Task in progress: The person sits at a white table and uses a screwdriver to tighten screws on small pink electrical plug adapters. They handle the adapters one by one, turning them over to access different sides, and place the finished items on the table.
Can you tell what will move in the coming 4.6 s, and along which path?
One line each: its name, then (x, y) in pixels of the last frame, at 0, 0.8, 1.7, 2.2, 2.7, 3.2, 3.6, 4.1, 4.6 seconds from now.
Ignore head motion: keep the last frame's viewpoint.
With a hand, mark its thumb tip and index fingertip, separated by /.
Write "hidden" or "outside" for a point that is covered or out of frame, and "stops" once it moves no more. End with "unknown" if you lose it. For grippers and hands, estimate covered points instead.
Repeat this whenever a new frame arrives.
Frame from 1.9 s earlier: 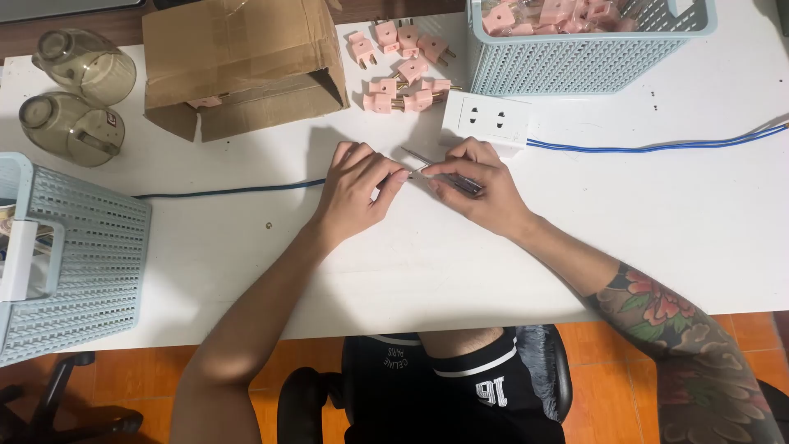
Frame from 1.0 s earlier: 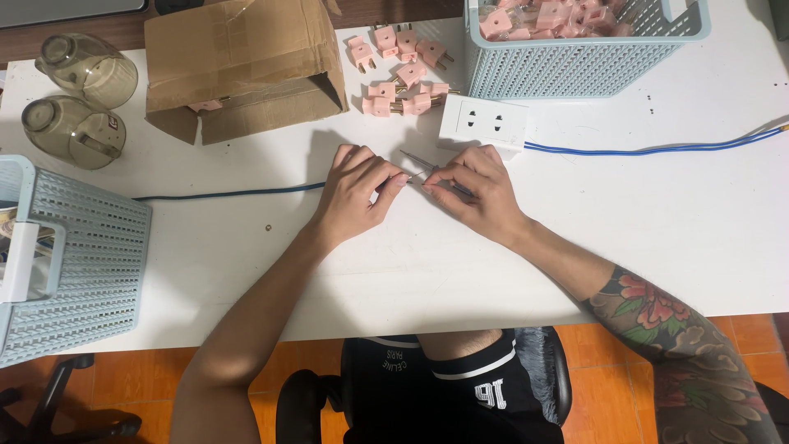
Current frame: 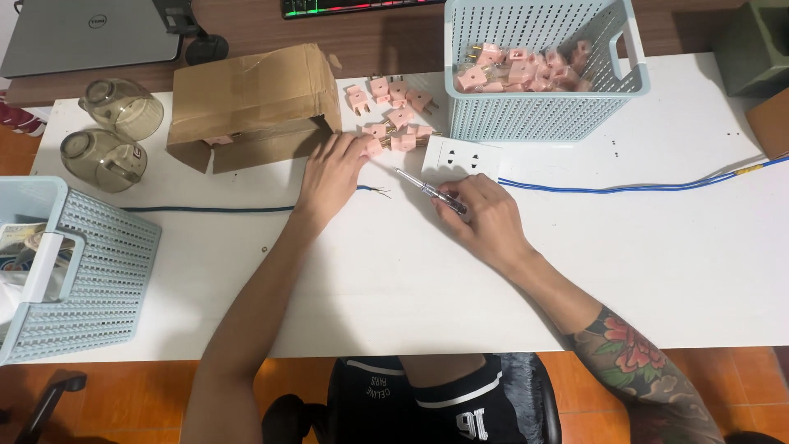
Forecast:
clear-handled screwdriver: (435, 194) (463, 182) (445, 203) (426, 200) (428, 205) (431, 209) (428, 212) (423, 213) (422, 214)
pink plug body: (375, 131) (410, 199) (417, 224) stops
left hand: (366, 158)/(369, 141) (402, 206)/(409, 185) (418, 234)/(416, 217) (424, 236)/(418, 212) (423, 239)/(417, 212) (421, 237)/(417, 205) (424, 240)/(421, 219) stops
right hand: (435, 202)/(445, 193) (469, 182)/(474, 153) (446, 208)/(447, 170) (419, 204)/(417, 181) (426, 206)/(421, 183) (427, 215)/(424, 196) (430, 214)/(423, 197) (426, 214)/(415, 196) (428, 215)/(420, 200)

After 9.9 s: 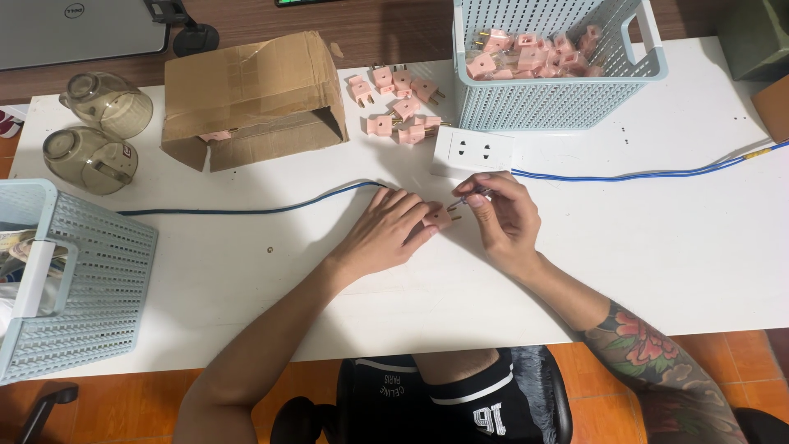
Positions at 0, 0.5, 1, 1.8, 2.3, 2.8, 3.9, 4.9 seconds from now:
clear-handled screwdriver: (470, 197) (500, 188) (481, 228) (466, 210) (463, 222) (461, 227) (483, 211) (457, 195)
pink plug body: (438, 218) (428, 215) (400, 187) (400, 186) (419, 211) (421, 222) stops
left hand: (436, 231)/(428, 219) (422, 202)/(428, 189) (381, 178)/(392, 167) (382, 178)/(390, 170) (409, 197)/(416, 190) (420, 240)/(426, 194) (425, 244)/(427, 202) (430, 238)/(425, 222)
right hand: (474, 196)/(476, 178) (472, 181)/(495, 146) (444, 234)/(436, 232) (437, 208)/(433, 202) (421, 227)/(423, 199) (426, 238)/(432, 212) (446, 209)/(452, 189) (452, 200)/(445, 174)

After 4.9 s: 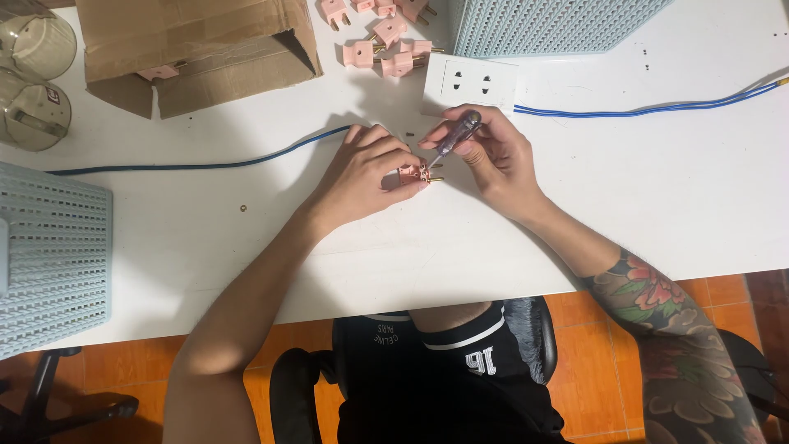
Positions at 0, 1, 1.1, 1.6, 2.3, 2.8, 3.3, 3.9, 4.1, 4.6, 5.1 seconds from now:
clear-handled screwdriver: (455, 138) (440, 160) (438, 160) (438, 164) (438, 161) (439, 161) (439, 163) (459, 148) (470, 140) (478, 134) (476, 131)
small pink cord clamp: hidden hidden hidden hidden hidden hidden hidden hidden (410, 173) (395, 145) (401, 151)
left hand: (423, 187)/(418, 169) (424, 186)/(410, 174) (424, 185)/(409, 175) (424, 186)/(408, 177) (424, 185)/(411, 174) (428, 185)/(413, 173) (427, 187)/(414, 171) (429, 187)/(417, 172) (422, 179)/(419, 162) (398, 157)/(394, 140) (400, 166)/(405, 146)
right hand: (449, 144)/(442, 112) (441, 159)/(429, 138) (440, 162)/(428, 141) (443, 164)/(428, 143) (444, 158)/(429, 136) (440, 164)/(432, 143) (439, 164)/(427, 138) (461, 150)/(464, 123) (475, 143)/(482, 111) (480, 137)/(488, 105) (477, 136)/(484, 102)

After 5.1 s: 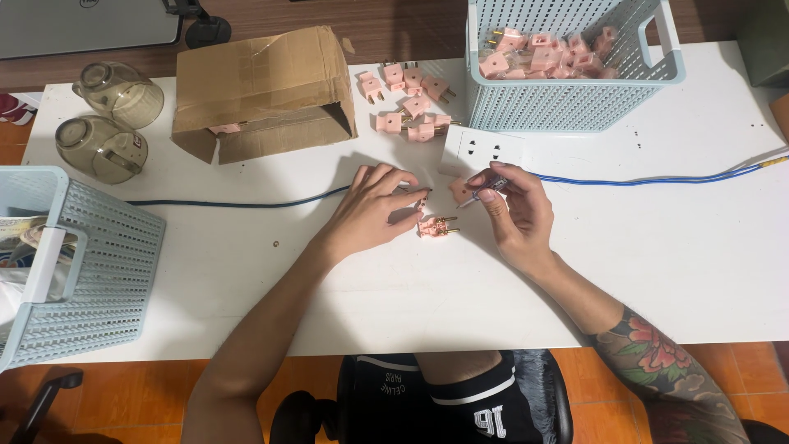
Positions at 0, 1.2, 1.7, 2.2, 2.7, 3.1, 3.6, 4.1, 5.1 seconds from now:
clear-handled screwdriver: (486, 189) (477, 187) (474, 187) (466, 186) (479, 170) (479, 177) (468, 179) (459, 182) (459, 182)
left hand: (418, 216)/(424, 199) (441, 238)/(438, 219) (443, 240)/(436, 220) (435, 236)/(430, 219) (411, 201)/(409, 185) (392, 184)/(388, 176) (385, 179)/(375, 188) (394, 183)/(385, 193) (418, 239)/(406, 215)
right hand: (487, 193)/(493, 166) (474, 193)/(488, 162) (474, 195)/(488, 164) (460, 204)/(471, 173) (475, 179)/(496, 172) (482, 191)/(481, 179) (483, 194)/(482, 189) (484, 195)/(484, 188) (469, 190)/(470, 181)

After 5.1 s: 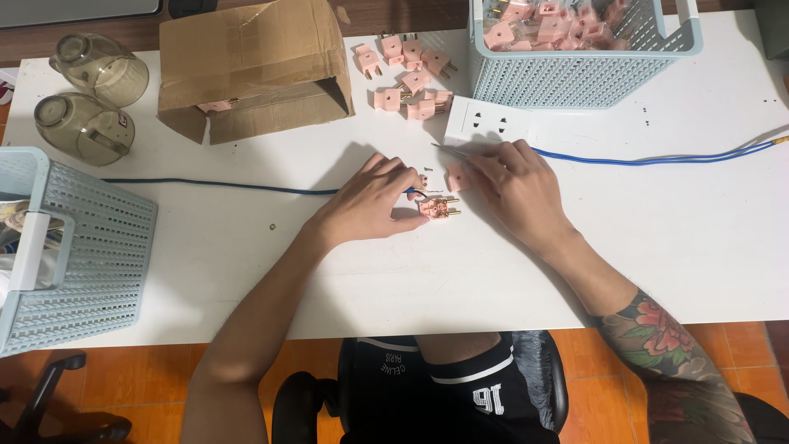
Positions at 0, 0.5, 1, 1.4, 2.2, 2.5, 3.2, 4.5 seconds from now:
left hand: (420, 219)/(408, 195) (426, 219)/(415, 202) (426, 218)/(415, 198) (425, 220)/(413, 200) (427, 196)/(413, 194) (424, 193)/(409, 191) (430, 200)/(414, 194) (427, 186)/(421, 192)
right hand: (474, 168)/(475, 159) (443, 204)/(450, 191) (447, 207)/(455, 193) (447, 201)/(454, 191) (436, 199)/(437, 191) (436, 200)/(436, 192) (436, 198)/(437, 190) (445, 189)/(445, 178)

